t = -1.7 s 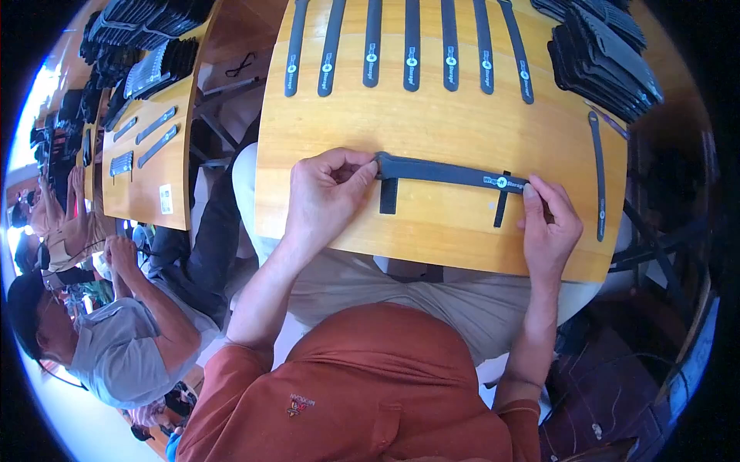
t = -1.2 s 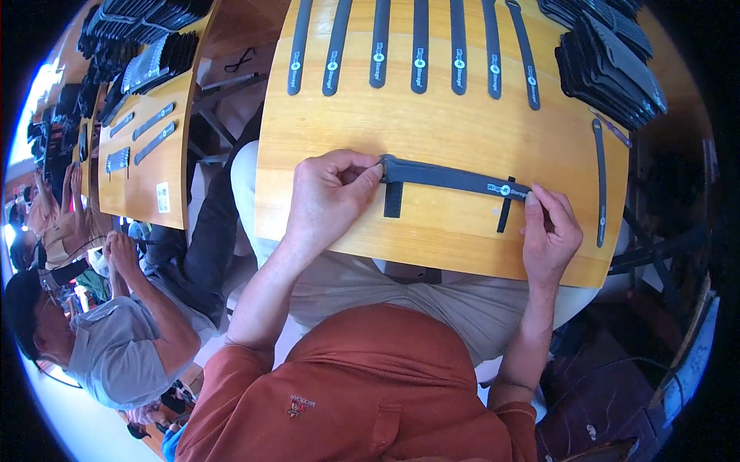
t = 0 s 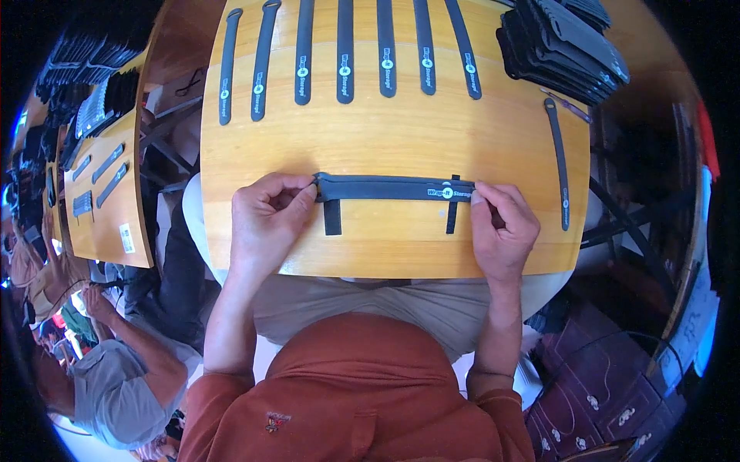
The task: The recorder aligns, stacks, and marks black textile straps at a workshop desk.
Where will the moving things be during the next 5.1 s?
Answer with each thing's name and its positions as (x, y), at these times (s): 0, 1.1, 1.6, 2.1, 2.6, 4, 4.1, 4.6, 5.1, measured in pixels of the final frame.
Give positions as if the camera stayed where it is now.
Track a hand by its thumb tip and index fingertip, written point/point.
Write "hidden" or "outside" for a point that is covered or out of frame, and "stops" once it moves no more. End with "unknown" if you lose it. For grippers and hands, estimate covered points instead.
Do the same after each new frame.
right hand: (477, 195)/(477, 186) (481, 195)/(479, 183) (483, 195)/(481, 184) (479, 196)/(478, 185) (479, 197)/(478, 188) (471, 202)/(473, 182) (427, 211)/(433, 183) (387, 226)/(409, 180) (420, 222)/(444, 181)

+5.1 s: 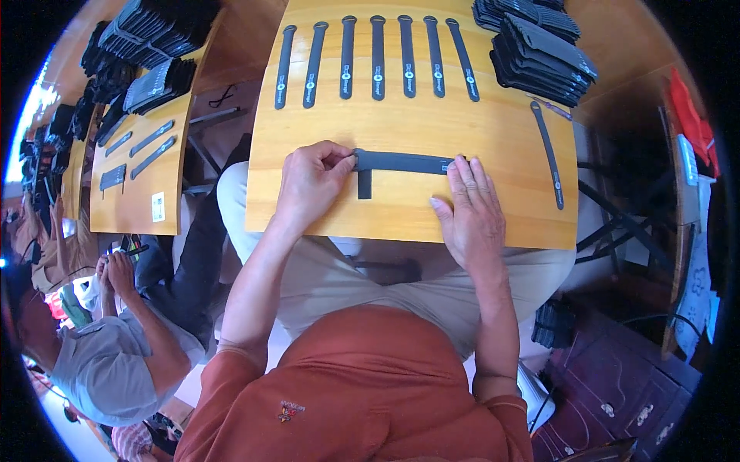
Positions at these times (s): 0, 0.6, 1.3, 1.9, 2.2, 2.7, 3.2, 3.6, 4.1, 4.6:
black strap with logo: (549, 152) (549, 152) (549, 152) (549, 152) (549, 152) (549, 152) (549, 152) (549, 152) (542, 143) (481, 200)
left hand: (348, 162)/(346, 160) (355, 203)/(349, 160) (350, 198)/(345, 163) (350, 192)/(348, 165) (348, 189)/(348, 164) (348, 179)/(348, 164) (347, 178)/(340, 160) (346, 179)/(346, 159) (343, 179)/(341, 158) (372, 198)/(367, 171)

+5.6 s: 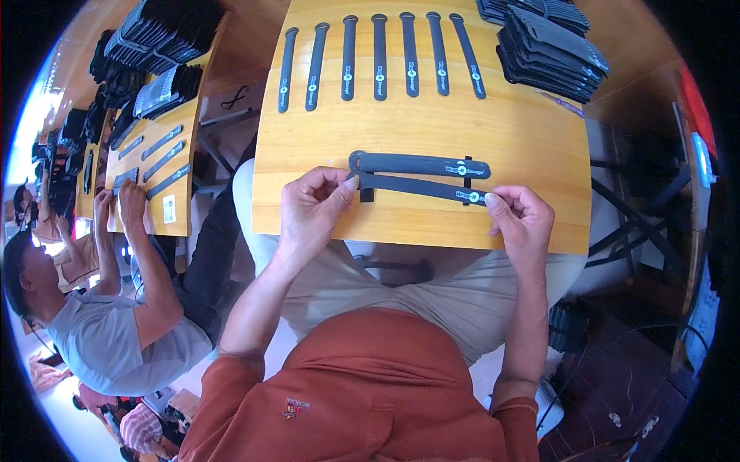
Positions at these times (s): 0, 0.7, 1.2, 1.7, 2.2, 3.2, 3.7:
black strap with logo: (422, 188) (420, 171) stops
right hand: (488, 195)/(490, 195) (491, 181)/(489, 172) stops

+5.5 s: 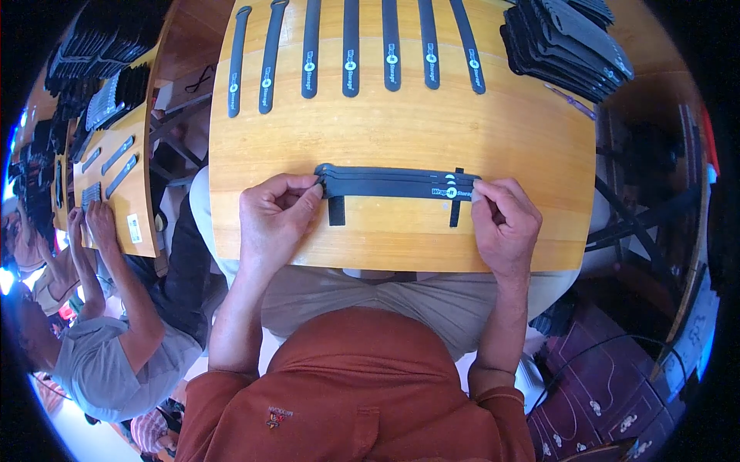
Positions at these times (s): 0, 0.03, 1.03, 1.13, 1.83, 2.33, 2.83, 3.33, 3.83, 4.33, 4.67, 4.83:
black strap with logo: (469, 40) (469, 40) (469, 40) (469, 40) (469, 40) (469, 40) (469, 40) (469, 40) (462, 32) (494, 79) (511, 142) (519, 178)
left hand: (317, 188)/(318, 186) (318, 188)/(318, 186) (322, 184)/(323, 182) (321, 184)/(323, 181) (322, 181)/(321, 175) (362, 227)/(351, 173) (352, 230)/(344, 176) (341, 228)/(334, 175) (331, 231)/(321, 180) stops
right hand: (479, 195)/(478, 186) (479, 195)/(478, 186) (482, 193)/(480, 183) (481, 193)/(479, 181) (387, 217)/(398, 179) unknown

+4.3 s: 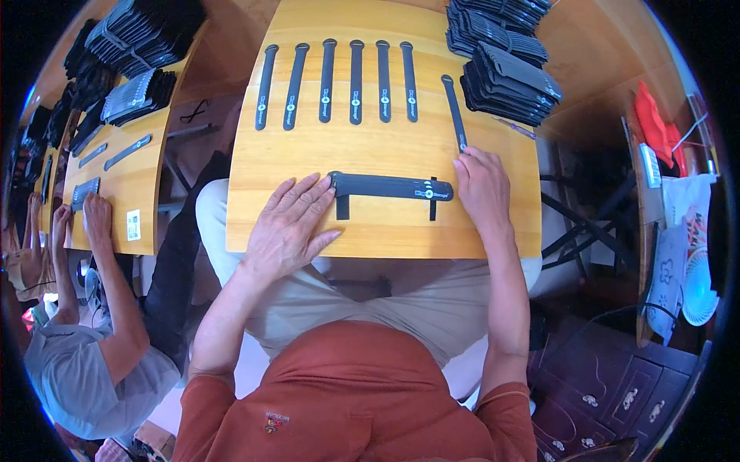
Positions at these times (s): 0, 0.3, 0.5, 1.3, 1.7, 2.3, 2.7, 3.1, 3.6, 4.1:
black strap with logo: (456, 114) (470, 156) (477, 181) (478, 280) (408, 256) (395, 199) stops
left hand: (335, 233)/(328, 191) (336, 232)/(327, 193) (334, 232)/(326, 192) (480, 294)/(478, 295) (353, 224)/(361, 226) (332, 196)/(336, 194) (330, 191)/(330, 191) (329, 193)/(329, 194) stops
right hand: (459, 162)/(462, 158) (471, 220)/(478, 209) (471, 251)/(482, 236) (439, 329)/(442, 327) (453, 286)/(457, 279) (456, 208)/(458, 197) (455, 198)/(454, 190) stops

